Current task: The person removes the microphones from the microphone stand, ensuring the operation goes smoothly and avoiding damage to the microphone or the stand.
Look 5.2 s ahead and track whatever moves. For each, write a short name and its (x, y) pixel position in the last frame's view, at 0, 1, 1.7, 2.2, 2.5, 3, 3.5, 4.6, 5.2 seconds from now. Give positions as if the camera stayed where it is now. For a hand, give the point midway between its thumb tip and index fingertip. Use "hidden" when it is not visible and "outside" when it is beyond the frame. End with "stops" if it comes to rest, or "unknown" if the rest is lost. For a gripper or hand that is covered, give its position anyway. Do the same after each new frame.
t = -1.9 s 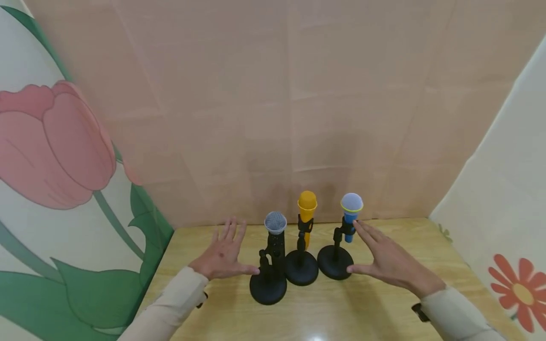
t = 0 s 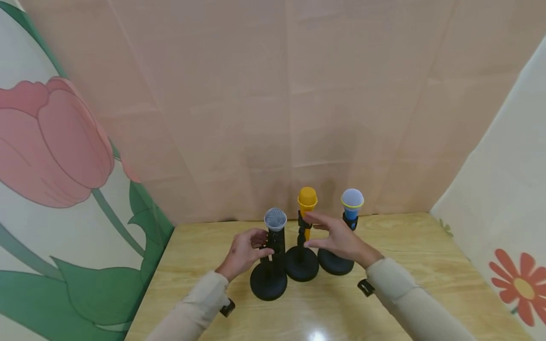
right hand: (314, 229) (296, 230) (286, 228) (283, 227) (283, 226) (283, 226) (283, 225) (282, 224) (282, 218)

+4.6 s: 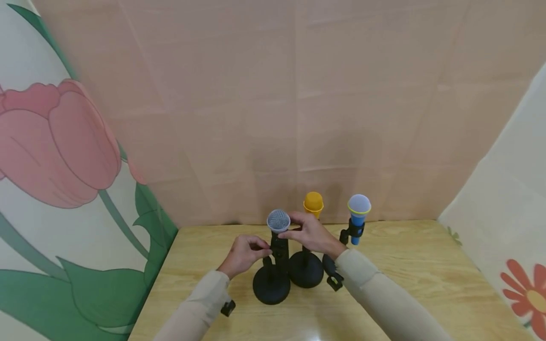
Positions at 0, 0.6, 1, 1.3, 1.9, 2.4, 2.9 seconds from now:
black microphone with silver head: (280, 242) (280, 237) (280, 234) (280, 230) (279, 226) (279, 220) (280, 215)
right hand: (287, 228) (287, 222) (286, 218) (287, 213) (284, 208) (286, 200) (288, 194)

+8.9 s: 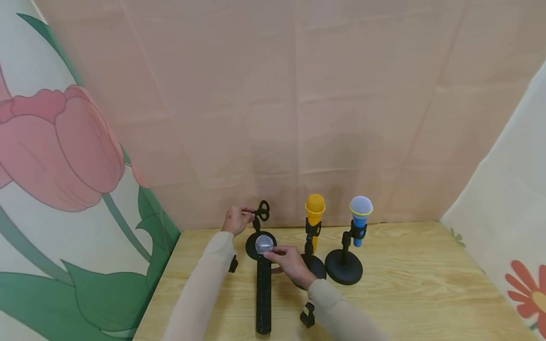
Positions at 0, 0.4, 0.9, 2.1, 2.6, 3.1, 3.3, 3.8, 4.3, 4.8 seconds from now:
left hand: (264, 213) (264, 212) (263, 209) (260, 210) (263, 224) (284, 233) (294, 235) (315, 236) (324, 237) (322, 237)
right hand: (274, 252) (273, 254) (272, 256) (273, 265) (278, 266) (286, 269) (296, 273) (326, 256) (335, 244) (338, 239)

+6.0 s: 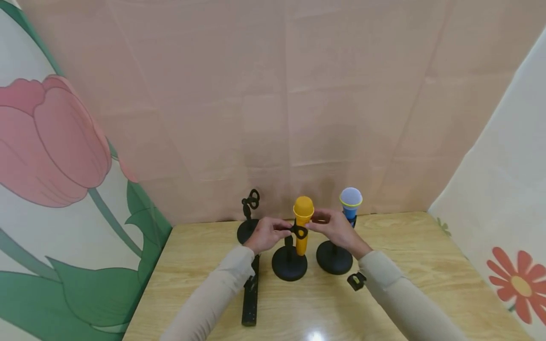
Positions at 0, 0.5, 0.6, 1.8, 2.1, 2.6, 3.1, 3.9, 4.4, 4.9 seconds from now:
yellow microphone: (302, 224) (302, 224) (302, 224) (303, 223) (302, 222) (302, 221) (302, 220) (302, 215) (303, 213) (303, 210)
right hand: (314, 219) (311, 219) (311, 219) (311, 217) (311, 216) (311, 214) (312, 211) (311, 207) (312, 204) (312, 199)

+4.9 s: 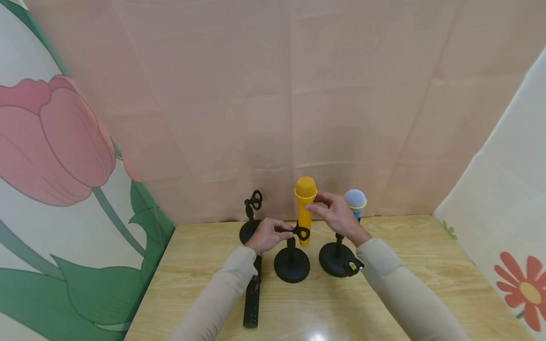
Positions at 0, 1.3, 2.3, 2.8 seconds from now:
yellow microphone: (305, 211) (307, 198) (313, 190) (316, 214)
black round-base microphone stand: (291, 249) (291, 249) (291, 248) (292, 238)
left hand: (304, 233) (305, 234) (304, 232) (304, 221)
right hand: (315, 201) (318, 185) (325, 176) (327, 200)

